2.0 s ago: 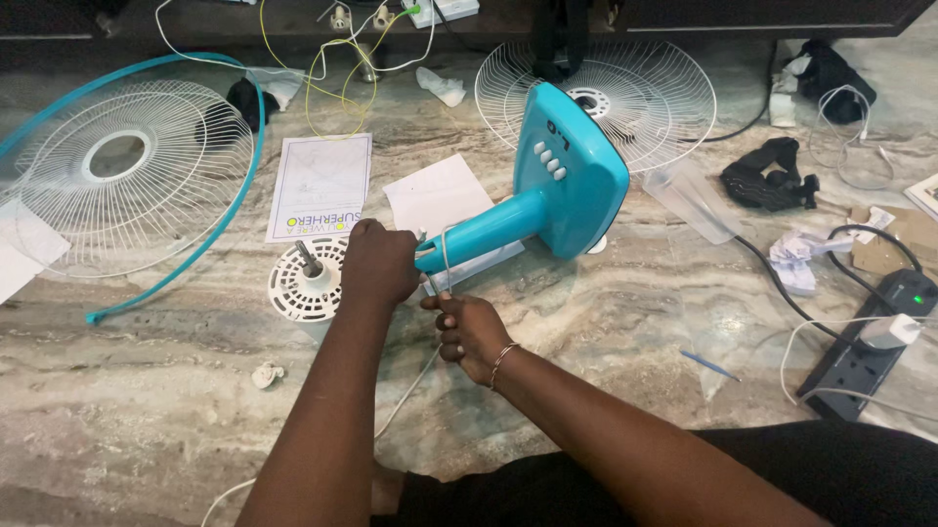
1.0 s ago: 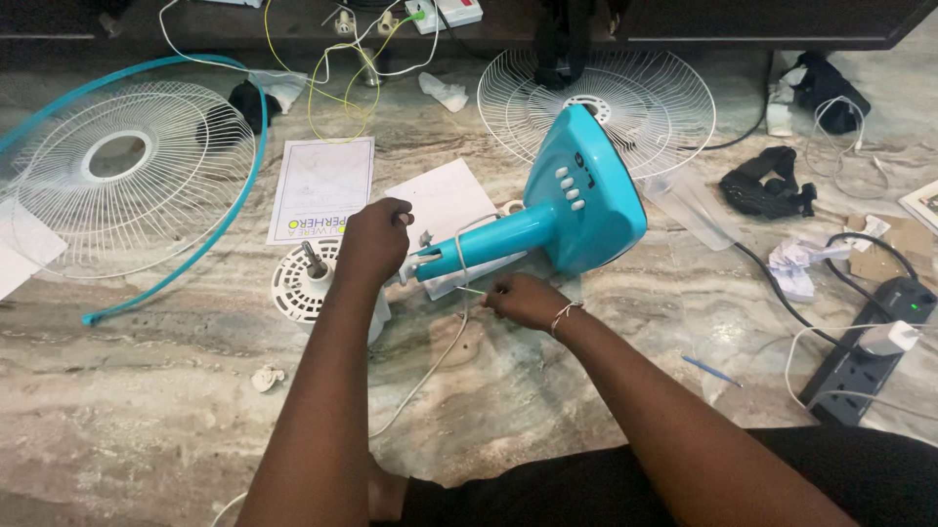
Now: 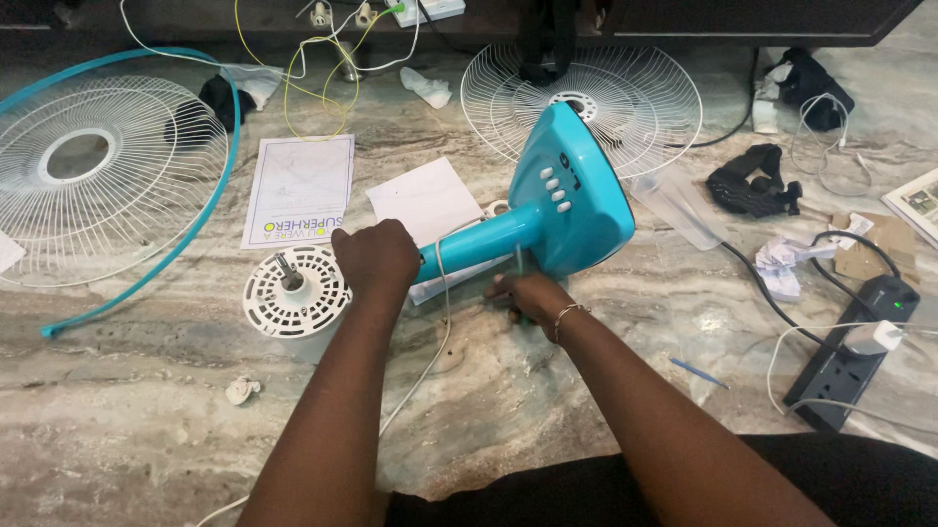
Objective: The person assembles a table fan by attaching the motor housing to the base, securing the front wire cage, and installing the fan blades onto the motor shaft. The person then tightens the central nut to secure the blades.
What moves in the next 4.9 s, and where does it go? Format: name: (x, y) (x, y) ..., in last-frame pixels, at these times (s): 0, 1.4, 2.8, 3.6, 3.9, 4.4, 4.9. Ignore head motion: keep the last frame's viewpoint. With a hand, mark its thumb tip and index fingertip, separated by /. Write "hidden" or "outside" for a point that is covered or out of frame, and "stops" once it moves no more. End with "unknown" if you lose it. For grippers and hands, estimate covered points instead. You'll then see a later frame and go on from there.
teal table fan body with white motor: (494, 237) (490, 241) (492, 238) (484, 249) (484, 248) (495, 241) (507, 257)
green-handled screwdriver: (519, 272) (522, 257) (524, 254) (526, 275) (529, 275) (534, 277) (544, 285)
left hand: (400, 247)/(397, 254) (400, 239)/(410, 238) (389, 235)/(404, 230) (392, 240)/(394, 211) (350, 273)/(294, 232) (342, 275)/(276, 245) (380, 357)/(345, 301)
right hand: (496, 277)/(488, 296) (495, 227)/(495, 243) (497, 228)/(493, 244) (502, 244)/(501, 249) (505, 246)/(505, 253) (524, 232)/(515, 241) (543, 243)/(541, 255)

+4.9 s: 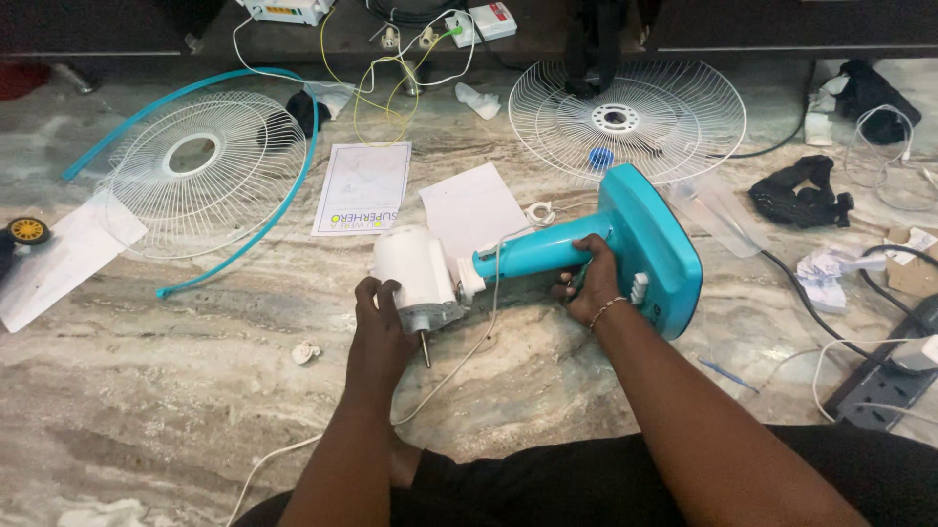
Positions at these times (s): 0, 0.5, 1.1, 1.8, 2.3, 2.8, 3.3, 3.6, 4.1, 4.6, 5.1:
teal table fan body with white motor: (542, 250) (541, 247) (564, 238) stops
green-handled screwdriver: (577, 278) (568, 266) (558, 285) (542, 312) stops
left hand: (421, 337)/(393, 282) (428, 301)/(412, 253) (488, 278)/(469, 251) (485, 280)/(459, 250) (482, 283)/(464, 237) (475, 267)/(465, 236) (483, 283)/(464, 241) stops
right hand: (578, 240)/(576, 251) (560, 264)/(563, 278) (518, 252)/(512, 244) (487, 248)/(495, 235) (493, 253)/(476, 230) (479, 258)/(496, 259) (484, 255)/(476, 235) (479, 250)/(485, 235) (500, 255)/(481, 232) (488, 261)/(476, 225) (497, 253)/(483, 226)

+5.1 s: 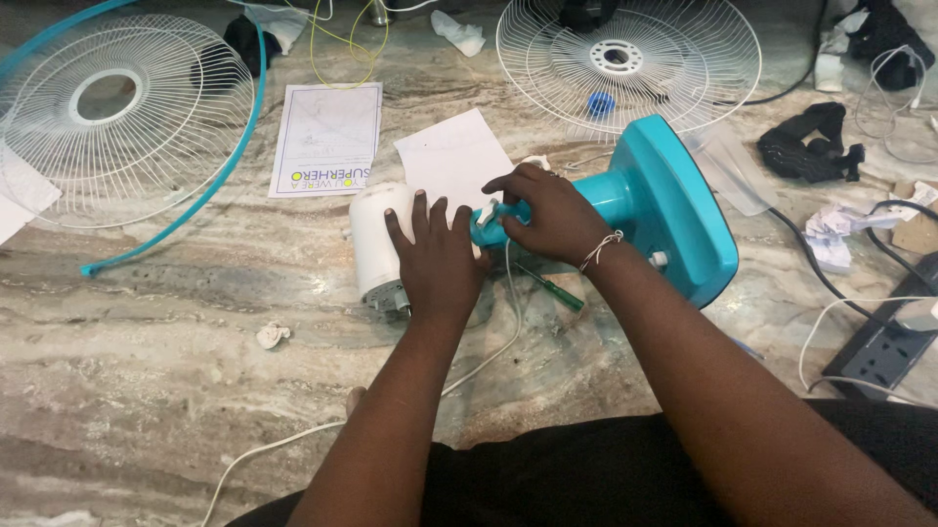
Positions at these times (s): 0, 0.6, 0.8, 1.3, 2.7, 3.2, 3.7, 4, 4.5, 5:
left hand: (485, 259)/(463, 209) (485, 259)/(464, 209) (485, 261)/(462, 210) (489, 256)/(464, 208) (486, 258)/(470, 210) (487, 255)/(474, 211) (502, 237)/(476, 197) (479, 226)/(493, 206) (496, 222)/(481, 196) (486, 224)/(474, 200)
right hand: (503, 223)/(486, 193) (518, 220)/(494, 190) (520, 219)/(491, 177) (489, 221)/(487, 190) (487, 225)/(494, 204) (503, 217)/(498, 186) (500, 215)/(496, 191) (510, 214)/(500, 195) (509, 215)/(495, 192) (511, 220)/(502, 211)

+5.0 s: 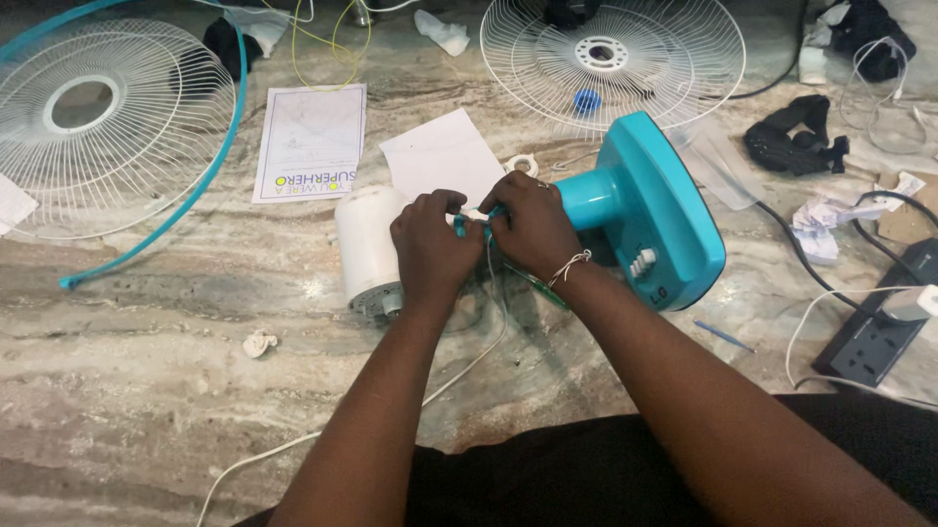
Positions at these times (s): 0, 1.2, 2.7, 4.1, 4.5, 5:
left hand: (473, 226)/(460, 202) (450, 216)/(444, 196) (450, 238)/(445, 211) (426, 238)/(387, 220) (403, 196)/(379, 239) (386, 186)/(369, 212)
right hand: (498, 221)/(489, 213) (501, 220)/(484, 191) (522, 218)/(507, 188) (690, 214)/(698, 186) (682, 183)/(694, 191) (679, 148)/(685, 126)

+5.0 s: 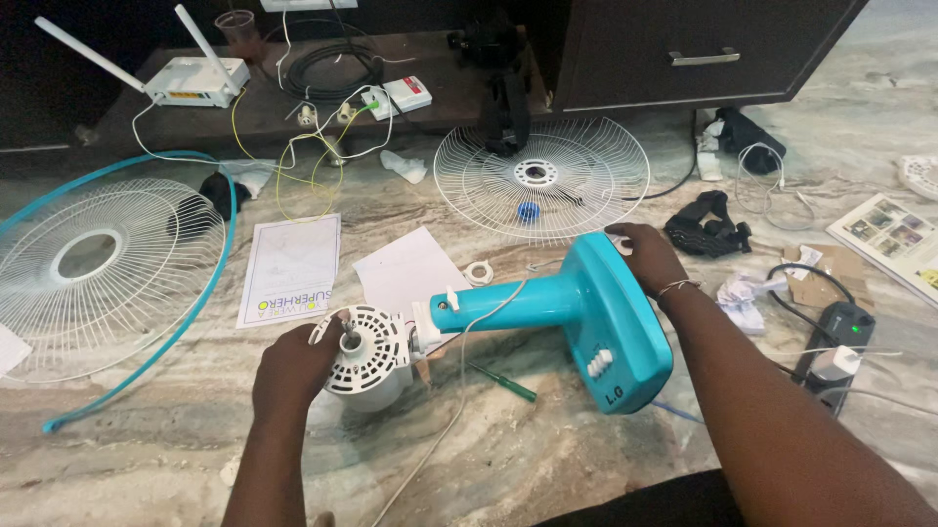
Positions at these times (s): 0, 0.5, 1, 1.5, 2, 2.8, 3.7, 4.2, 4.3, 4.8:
white wire fan cage with perforated hub: (535, 173) (540, 184) (553, 182) (539, 209) (399, 285) (359, 349) (361, 338) (357, 341) (360, 336) (356, 344)
left hand: (342, 315)/(329, 337) (335, 309)/(325, 313) (340, 310)/(332, 312) (314, 313)/(300, 303) (114, 357)/(241, 299) (226, 482)/(223, 442) (158, 435)/(150, 442) (147, 409)/(149, 410) (156, 399)/(154, 395) (166, 388)/(159, 374)
right hand: (607, 252)/(610, 232) (591, 247)/(590, 235) (609, 205)/(602, 193) (669, 234)/(651, 213) (600, 348)/(581, 342) (553, 359)/(539, 364) (528, 325)/(527, 269) (523, 336)/(521, 289) (531, 336)/(527, 295) (531, 324)/(542, 337)

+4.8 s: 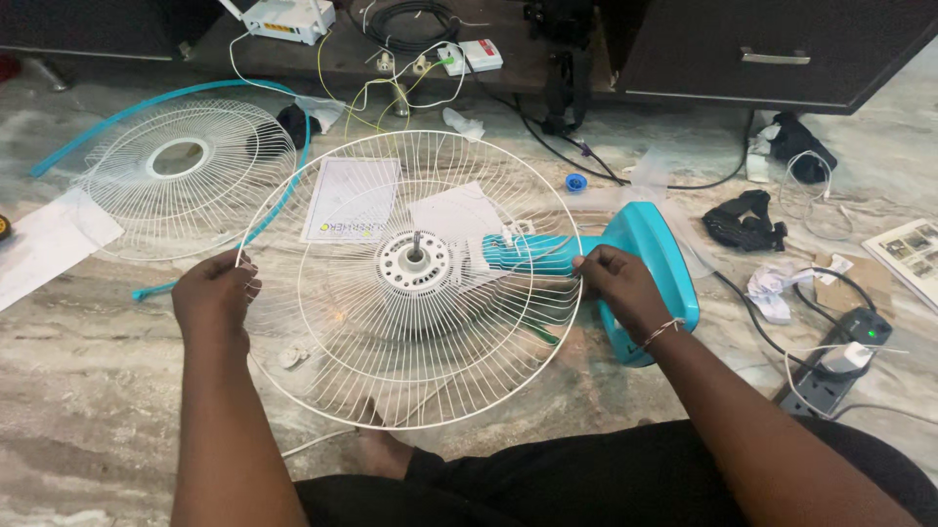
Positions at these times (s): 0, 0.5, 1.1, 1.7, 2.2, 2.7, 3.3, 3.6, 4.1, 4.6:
left hand: (253, 268)/(247, 256) (249, 271)/(247, 262) (253, 266)/(251, 253) (254, 266)/(244, 247) (250, 269)/(249, 242) (248, 266)/(252, 270) (246, 256)/(234, 242) (244, 254)/(236, 242) (245, 270)/(246, 295) (241, 273)/(242, 292)
right hand: (576, 263)/(583, 277) (575, 279)/(582, 304) (586, 246)/(587, 254) (574, 272)/(576, 228) (574, 262)/(584, 232) (573, 245)/(576, 219) (571, 251)/(582, 232) (572, 244)/(577, 229) (570, 229)/(572, 215) (560, 243)/(562, 212)

